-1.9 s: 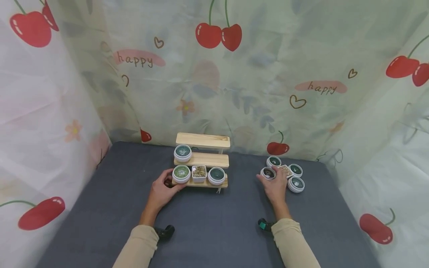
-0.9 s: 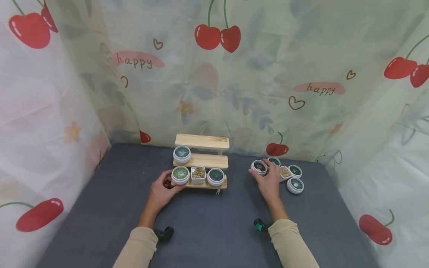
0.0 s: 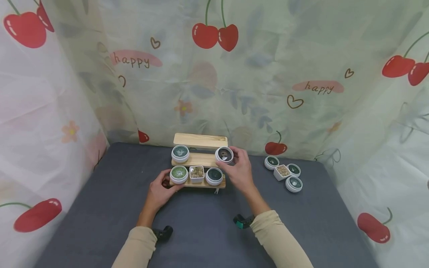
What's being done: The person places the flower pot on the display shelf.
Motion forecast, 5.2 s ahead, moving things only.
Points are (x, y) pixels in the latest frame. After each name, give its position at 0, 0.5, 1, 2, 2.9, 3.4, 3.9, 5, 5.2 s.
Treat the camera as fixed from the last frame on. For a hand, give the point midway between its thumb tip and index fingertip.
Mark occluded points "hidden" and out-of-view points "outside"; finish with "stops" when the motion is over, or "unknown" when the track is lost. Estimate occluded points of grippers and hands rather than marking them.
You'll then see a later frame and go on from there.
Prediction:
round white pot with dark brown inside: (225, 156) (206, 152) (201, 155) stops
right hand: (223, 154) (206, 151) (201, 154) (205, 154) (248, 155) (278, 163) (298, 172) (294, 182) (295, 182)

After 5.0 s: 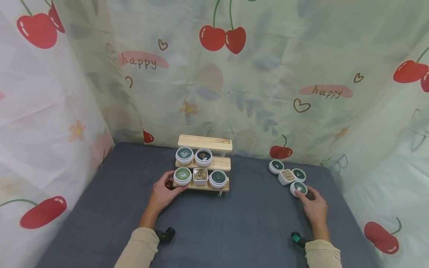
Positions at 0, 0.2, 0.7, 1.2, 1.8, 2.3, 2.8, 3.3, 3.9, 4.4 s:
round white pot with teal inside: (299, 189) (299, 189) (299, 189) (301, 184) (291, 170) (271, 160) (247, 156) (229, 157) (223, 159) (222, 158)
right hand: (299, 186) (300, 186) (300, 186) (300, 180) (291, 166) (272, 158) (249, 156) (232, 156) (226, 157) (225, 157)

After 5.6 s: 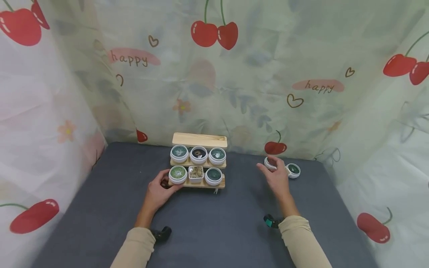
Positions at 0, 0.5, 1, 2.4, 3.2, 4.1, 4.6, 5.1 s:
square white pot with pebbles: hidden (283, 172) (281, 172) (270, 157) (232, 136) (189, 130) (182, 131) (180, 132)
right hand: (262, 159) (279, 164) (278, 167) (267, 154) (232, 135) (192, 128) (185, 128) (184, 128)

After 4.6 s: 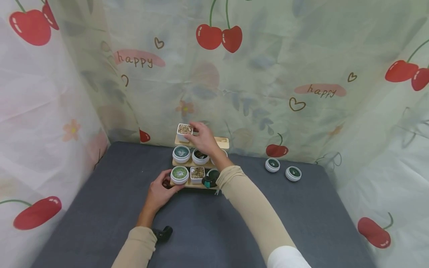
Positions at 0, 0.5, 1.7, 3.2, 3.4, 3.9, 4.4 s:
right hand: (188, 129) (187, 129) (230, 134) (268, 157) (270, 159) stops

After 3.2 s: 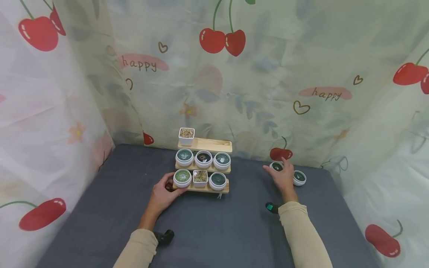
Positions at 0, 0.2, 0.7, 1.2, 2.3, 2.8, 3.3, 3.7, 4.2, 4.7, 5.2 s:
round white pot with dark green inside: (276, 167) (276, 167) (276, 168) (277, 168) (263, 143) (249, 137) (226, 135) (211, 136) (207, 136) stops
right hand: (272, 160) (274, 162) (274, 164) (275, 164) (262, 140) (248, 136) (225, 134) (210, 134) stops

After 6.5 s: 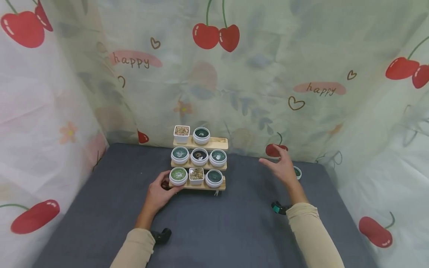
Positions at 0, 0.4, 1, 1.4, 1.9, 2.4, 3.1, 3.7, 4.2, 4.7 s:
round white pot with dark green inside: (296, 173) (296, 173) (296, 173) (293, 173) (294, 173) (286, 162) (253, 141) (226, 134) (219, 138) (219, 137)
right hand: (265, 151) (282, 158) (289, 166) (289, 169) (292, 169) (284, 159) (252, 139) (226, 133) (220, 136) (220, 136)

